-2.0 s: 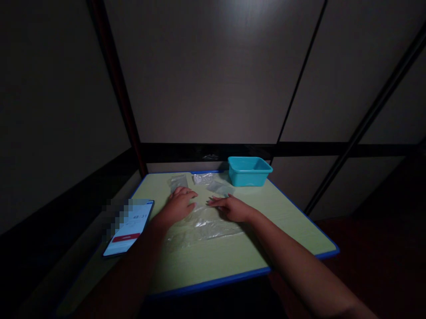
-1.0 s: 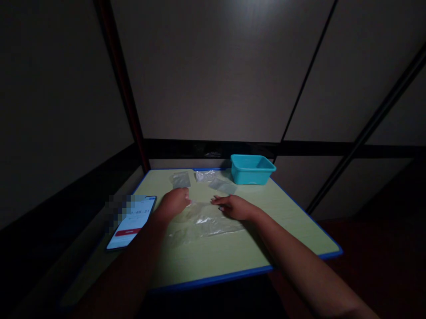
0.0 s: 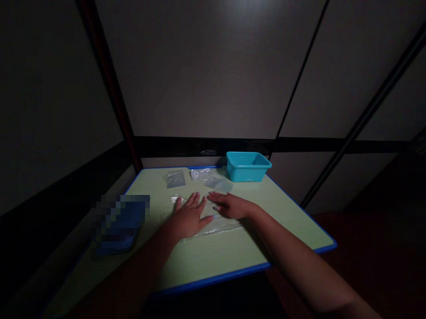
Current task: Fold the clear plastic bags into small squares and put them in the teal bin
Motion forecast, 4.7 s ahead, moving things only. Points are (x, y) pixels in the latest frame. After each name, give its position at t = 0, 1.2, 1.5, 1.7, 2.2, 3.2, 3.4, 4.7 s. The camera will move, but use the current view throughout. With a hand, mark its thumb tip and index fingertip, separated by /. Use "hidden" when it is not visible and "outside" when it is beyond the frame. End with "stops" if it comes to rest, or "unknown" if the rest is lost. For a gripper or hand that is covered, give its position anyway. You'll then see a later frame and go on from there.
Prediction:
left hand: (212, 216)/(207, 199) (220, 216)/(214, 196) (217, 215)/(211, 199) (216, 215)/(210, 200) (209, 213)/(202, 196) (210, 209)/(207, 192) (209, 214)/(205, 197) (201, 206)/(183, 193)
right hand: (217, 210)/(207, 196) (218, 217)/(208, 197) (216, 216)/(208, 197) (217, 217)/(209, 196) (218, 216)/(215, 198) (226, 179)/(221, 186) (223, 182)/(220, 189) (223, 194)/(227, 198)

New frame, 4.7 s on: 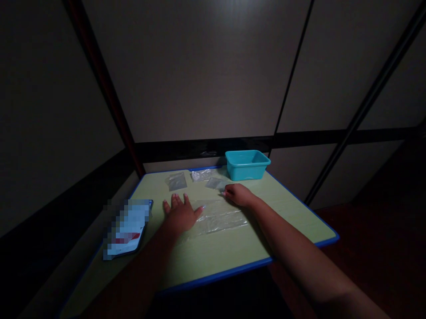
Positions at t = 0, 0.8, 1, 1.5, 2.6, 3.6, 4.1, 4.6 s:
left hand: (202, 206)/(185, 195) (207, 207)/(196, 193) (213, 217)/(206, 197) (212, 214)/(207, 196) (210, 212)/(204, 194) (209, 213)/(204, 194) (209, 213)/(208, 197) (208, 213)/(207, 197)
right hand: (223, 194)/(228, 197) (224, 189)/(227, 193) (224, 190)/(227, 194) (224, 190)/(227, 194) (224, 188)/(224, 189) (220, 198)/(220, 181) stops

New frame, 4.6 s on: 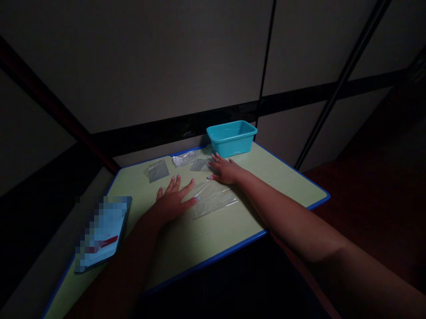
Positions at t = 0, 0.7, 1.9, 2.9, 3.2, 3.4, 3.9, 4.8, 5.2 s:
large clear plastic bag: (199, 198) (200, 198) (196, 198) (198, 198) (198, 198) (197, 198) (197, 199) (192, 200) (189, 202)
left hand: (195, 198)/(192, 181) (192, 194)/(187, 178) (174, 173)/(177, 170) (173, 182)/(169, 179) (191, 191)/(184, 176) (198, 198)/(192, 181) (190, 190)/(187, 178) (167, 172)/(174, 174) (186, 183)/(188, 177)
right hand: (209, 179)/(207, 163) (211, 177)/(211, 163) (215, 171)/(213, 162) (212, 177)/(211, 166) (211, 178)/(209, 166) (208, 184)/(203, 172) (207, 199)/(199, 177) (212, 224)/(194, 223) (211, 222)/(194, 225)

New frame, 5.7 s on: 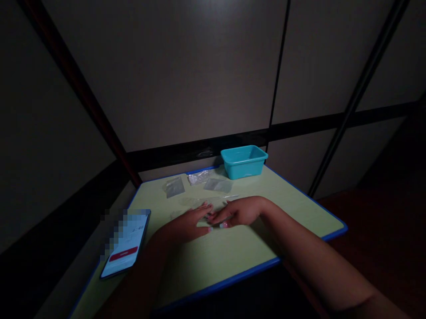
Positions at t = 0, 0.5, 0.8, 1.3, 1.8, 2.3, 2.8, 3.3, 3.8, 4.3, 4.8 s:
left hand: (210, 231)/(213, 207) (202, 216)/(210, 211) (205, 217)/(211, 214) (206, 222)/(212, 223) (204, 206)/(201, 215) (201, 206)/(204, 212) (199, 207)/(199, 208) (191, 210)/(192, 212) (191, 210)/(192, 210) (187, 209)/(185, 212) (187, 208)/(184, 211)
right hand: (224, 229)/(210, 229) (222, 221)/(213, 220) (221, 217)/(213, 218) (224, 222)/(214, 218) (224, 208)/(228, 206) (233, 205)/(238, 206) (236, 203)/(237, 205) (237, 203)/(237, 204) stops

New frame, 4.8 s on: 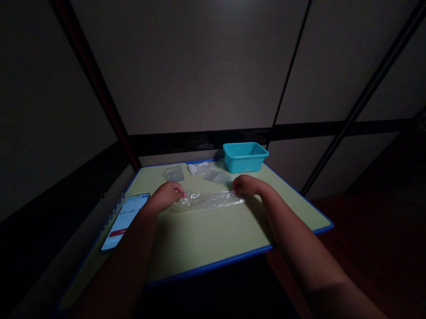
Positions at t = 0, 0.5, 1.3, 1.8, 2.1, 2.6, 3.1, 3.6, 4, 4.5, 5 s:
left hand: (187, 195)/(183, 198) (190, 190)/(188, 194) (190, 186)/(188, 189) (190, 184)/(190, 186) (193, 183)/(191, 186) (193, 180)/(190, 184) (191, 180)/(189, 183) (194, 181)/(193, 175) (225, 214)/(229, 193) (226, 218)/(226, 193) (225, 213)/(225, 195)

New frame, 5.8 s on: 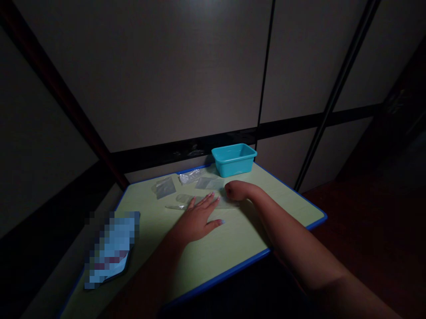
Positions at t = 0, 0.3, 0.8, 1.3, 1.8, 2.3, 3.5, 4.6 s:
left hand: (222, 222)/(221, 200) (221, 222)/(219, 200) (221, 223)/(218, 202) (222, 227)/(213, 197) (218, 217)/(210, 200) (216, 214)/(210, 199) (215, 208)/(211, 193) unknown
right hand: (231, 196)/(229, 197) (231, 197)/(229, 197) (231, 197)/(232, 196) (220, 210)/(213, 192) (211, 223)/(206, 204) (236, 216)/(235, 201) (206, 213)/(201, 196) (229, 197)/(231, 184)

